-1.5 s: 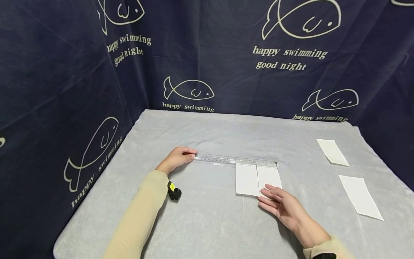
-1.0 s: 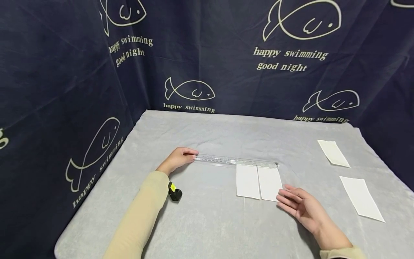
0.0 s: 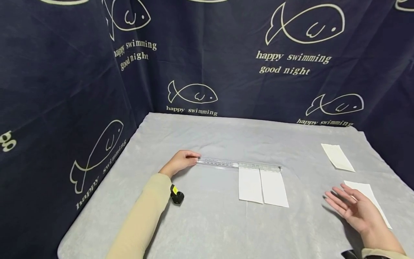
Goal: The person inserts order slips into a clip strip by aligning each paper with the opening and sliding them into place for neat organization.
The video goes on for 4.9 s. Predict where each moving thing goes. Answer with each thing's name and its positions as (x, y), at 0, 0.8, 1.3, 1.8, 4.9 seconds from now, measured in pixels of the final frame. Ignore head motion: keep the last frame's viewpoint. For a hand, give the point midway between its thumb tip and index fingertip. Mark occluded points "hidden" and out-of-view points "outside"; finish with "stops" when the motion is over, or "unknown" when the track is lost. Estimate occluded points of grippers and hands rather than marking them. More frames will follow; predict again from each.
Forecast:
white paper order slip: (367, 201) (367, 201) (367, 201) (368, 202) (353, 195)
right hand: (348, 187) (383, 193) unknown

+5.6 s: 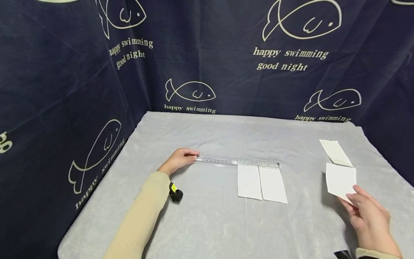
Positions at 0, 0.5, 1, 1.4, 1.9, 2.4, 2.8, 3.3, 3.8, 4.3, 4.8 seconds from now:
white paper order slip: (341, 182) (334, 179) (327, 177) (320, 175) (310, 170) (306, 169) (300, 167) (295, 167) (287, 164) (280, 163) (271, 163)
right hand: (353, 191) (347, 189) (338, 187) (332, 184) (320, 179) (316, 178) (311, 176) (306, 175) (298, 172) (291, 170) (281, 171)

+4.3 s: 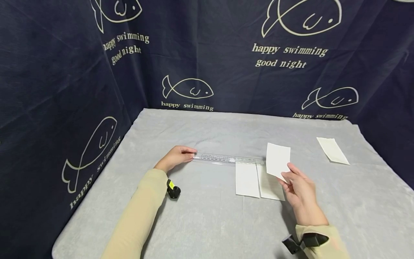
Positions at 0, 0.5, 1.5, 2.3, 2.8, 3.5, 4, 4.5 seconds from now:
white paper order slip: (278, 161) (269, 161) (251, 160) (235, 162) (223, 163) (210, 167) (204, 170) (203, 173)
right hand: (289, 169) (280, 169) (263, 167) (246, 167) (234, 168) (221, 174) (216, 176) (213, 179)

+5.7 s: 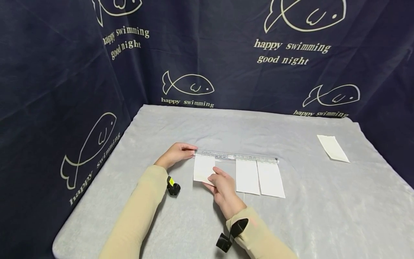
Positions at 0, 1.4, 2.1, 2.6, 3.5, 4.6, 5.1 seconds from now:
white paper order slip: (204, 168) (205, 166) (208, 165) (210, 166) (216, 165) (221, 166) (223, 166)
right hand: (215, 174) (214, 173) (218, 173) (220, 174) (226, 174) (231, 175) (233, 176)

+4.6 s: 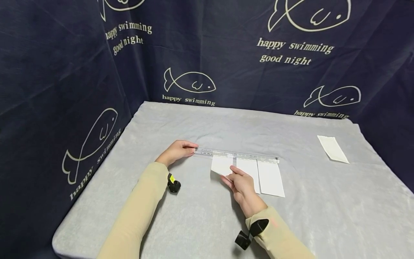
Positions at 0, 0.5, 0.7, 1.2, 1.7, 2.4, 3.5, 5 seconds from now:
right hand: (232, 174) (234, 174) (234, 174) (235, 175) (236, 173) (249, 179) (262, 173) (288, 166)

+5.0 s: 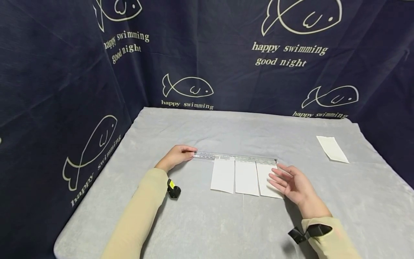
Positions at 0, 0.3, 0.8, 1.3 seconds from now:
right hand: (285, 167) (290, 165) (300, 164) (309, 163)

